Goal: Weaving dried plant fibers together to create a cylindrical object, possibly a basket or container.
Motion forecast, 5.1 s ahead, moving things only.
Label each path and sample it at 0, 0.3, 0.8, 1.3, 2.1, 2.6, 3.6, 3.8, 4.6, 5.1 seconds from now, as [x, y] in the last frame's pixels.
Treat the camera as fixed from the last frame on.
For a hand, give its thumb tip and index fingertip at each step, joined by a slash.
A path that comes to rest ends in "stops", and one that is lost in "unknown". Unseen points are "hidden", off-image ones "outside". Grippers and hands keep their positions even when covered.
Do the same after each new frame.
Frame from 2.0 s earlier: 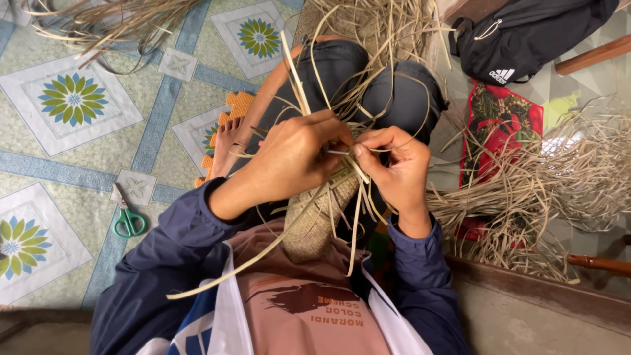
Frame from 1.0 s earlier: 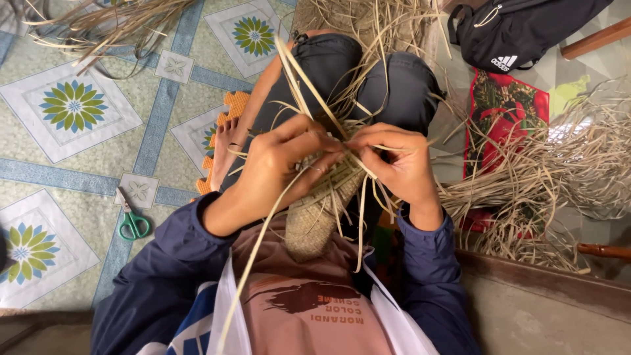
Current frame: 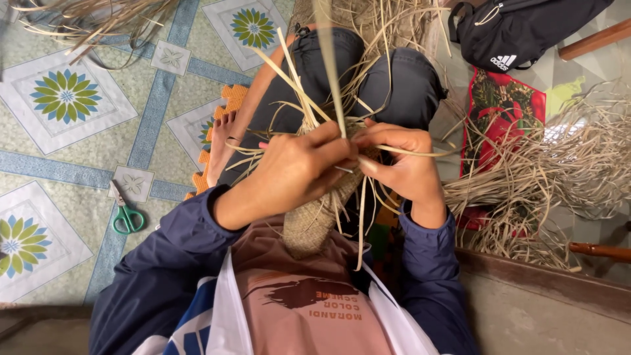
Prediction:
woven straw piece: [315, 205] [326, 197] [329, 192] [327, 191] [319, 198] [315, 190] [330, 196] [327, 194] [330, 179] [333, 177]
pink-handled metal weaving tool: [308, 158] [297, 156] [276, 170] [280, 168] hidden hidden hidden hidden hidden hidden
long dried straw strip: [328, 59] [313, 67] [326, 72] hidden hidden hidden [499, 66] [441, 61] [403, 73] [412, 79]
left hand: [349, 167]/[351, 158] [328, 157]/[346, 132] [342, 152]/[340, 153] [336, 158]/[349, 151] [350, 149]/[329, 130] [346, 150]/[341, 140] [350, 149]/[339, 149] [349, 143]/[342, 141] [337, 157]/[334, 152] [325, 151]/[339, 150]
right hand: [351, 161]/[356, 148] [349, 148]/[356, 144] [351, 145]/[358, 143] [352, 144]/[359, 136] [353, 151]/[359, 123] [373, 179]/[377, 177] outside [439, 138]/[447, 124] [379, 136]/[376, 136] [373, 136]/[374, 137]

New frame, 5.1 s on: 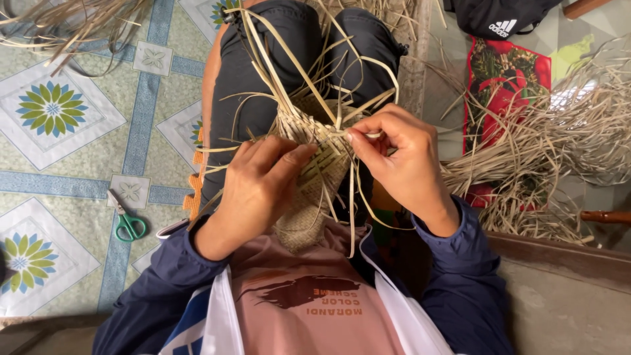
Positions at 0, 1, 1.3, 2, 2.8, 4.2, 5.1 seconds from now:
woven straw piece: [314, 177] [310, 180] [307, 177] [303, 184] [303, 186] [307, 184] [308, 181]
pink-handled metal weaving tool: hidden [275, 153] [244, 161] [276, 137] [281, 134] [263, 173] [245, 171]
long dried straw strip: [386, 67] [378, 64] [375, 55] [373, 32] [371, 30] hidden hidden
left hand: [301, 152]/[316, 150] [286, 147]/[309, 148] [281, 156]/[297, 138] [306, 139]/[317, 130] [310, 136]/[320, 127] [302, 152]/[306, 135] [288, 156]/[289, 158]
right hand: [352, 131]/[353, 132] [347, 137]/[348, 138] [351, 144]/[351, 136] [347, 136]/[341, 132] [350, 133]/[346, 127] [335, 143]/[342, 106] [325, 134]/[323, 126]

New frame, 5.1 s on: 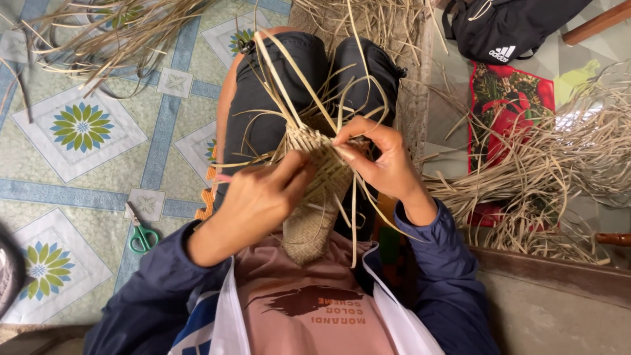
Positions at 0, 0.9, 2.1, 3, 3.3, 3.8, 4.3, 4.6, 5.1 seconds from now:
woven straw piece: [319, 192] [320, 185] [324, 187] [308, 202] [311, 189] [322, 192] [321, 186] [320, 185] [315, 179]
pink-handled metal weaving tool: [261, 182] [183, 214] [199, 245] [278, 187] [275, 177] [262, 184] [258, 179] [258, 182] [276, 169]
long dried straw strip: hidden hidden hidden [210, 265] [298, 254] [424, 87] [421, 38] [415, 35] [407, 48]
left hand: [301, 169]/[302, 171] [208, 215]/[221, 216] [234, 261]/[229, 255] [322, 194]/[317, 187] [307, 176]/[305, 161] [321, 165]/[324, 162] [320, 163]/[318, 161] [315, 161]/[318, 158] [307, 151]/[321, 143]
right hand: [336, 149]/[334, 142] [341, 148]/[338, 139] [358, 149]/[351, 129] [334, 156]/[332, 145] [337, 150]/[338, 144] [348, 146]/[348, 134] [341, 143]/[354, 131] [336, 142]/[351, 130] [334, 133]/[336, 120]

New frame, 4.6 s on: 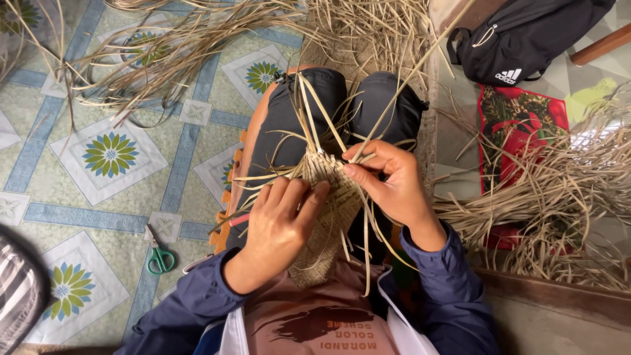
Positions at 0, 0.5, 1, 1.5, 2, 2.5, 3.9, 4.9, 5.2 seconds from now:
woven straw piece: [327, 212] [323, 205] [336, 211] [329, 199] [315, 195] [315, 209] [326, 214] [320, 220] [321, 222]
pink-handled metal weaving tool: [268, 210] [285, 197] [309, 196] [302, 202] [301, 202] [272, 206] [281, 215] [318, 168] [316, 172]
long dried straw strip: [414, 71] [408, 81] [486, 96] [423, 139] [406, 144] [407, 149] [413, 138] [411, 136] [405, 135]
left hand: [322, 189]/[325, 186] [314, 180]/[327, 172] [346, 184]/[349, 166] [339, 215]/[338, 208] [338, 222]/[346, 220] [319, 191]/[310, 190] [309, 195]/[322, 186] [346, 178]/[356, 156] [342, 183]/[356, 160]
right hand: [343, 170]/[357, 157] [341, 161]/[343, 148] [500, 71]/[494, 65] [375, 177]/[361, 170] [360, 210]/[355, 211] [380, 184]/[372, 178] [371, 174]/[368, 174] [359, 179]/[362, 180] [356, 186]/[360, 185]

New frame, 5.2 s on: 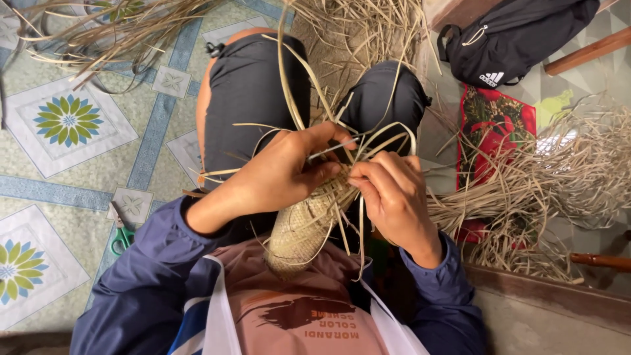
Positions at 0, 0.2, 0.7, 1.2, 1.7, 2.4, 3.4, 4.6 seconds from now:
woven straw piece: [311, 209] [311, 208] [312, 209] [317, 200] [315, 201] [319, 198] [322, 177] [316, 197]
pink-handled metal weaving tool: [311, 157] [311, 154] [310, 157] [299, 191] [273, 196] [292, 185] [298, 183] [300, 181]
left hand: [336, 170]/[353, 147] [338, 173]/[351, 138] [337, 175]/[349, 146] [308, 196]/[320, 182] [292, 188]/[312, 179] [317, 174]/[326, 167] [335, 219]/[335, 212] [310, 171]/[324, 167]
right hand: [348, 174]/[351, 174] [350, 171]/[353, 172] [350, 171]/[355, 173] [352, 169]/[358, 153] [345, 169]/[355, 145] [351, 155]/[356, 134] [320, 218]/[322, 183] [368, 159]/[362, 157]

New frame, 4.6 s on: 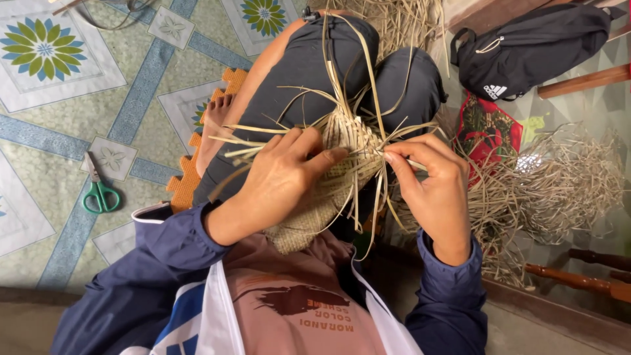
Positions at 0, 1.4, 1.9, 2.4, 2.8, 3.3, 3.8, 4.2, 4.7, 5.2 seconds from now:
woven straw piece: [327, 182] [331, 186] [322, 186] [321, 191] [325, 193] [325, 193] [320, 187] [320, 188] [318, 189] [312, 194]
pink-handled metal weaving tool: [315, 163] [299, 160] [354, 115] [347, 113] [341, 115] [340, 116] [309, 166] [303, 156] [307, 173] [310, 170]
left hand: [329, 154]/[342, 152] [318, 158]/[326, 151] [369, 140]/[365, 140] [365, 148]/[379, 133] [364, 149]/[383, 130] [363, 143]/[387, 120] [336, 151]/[331, 143] [336, 148]/[345, 151] [340, 149]/[345, 155] [359, 161]/[351, 164]
right hand: [388, 151]/[383, 149] [381, 143]/[377, 147] [377, 141]/[378, 146] [371, 152]/[370, 156] [370, 163]/[380, 155] [353, 147]/[364, 150] [359, 159]/[370, 163] [367, 148]/[371, 150] [349, 147]/[362, 136] [344, 151]/[346, 143]

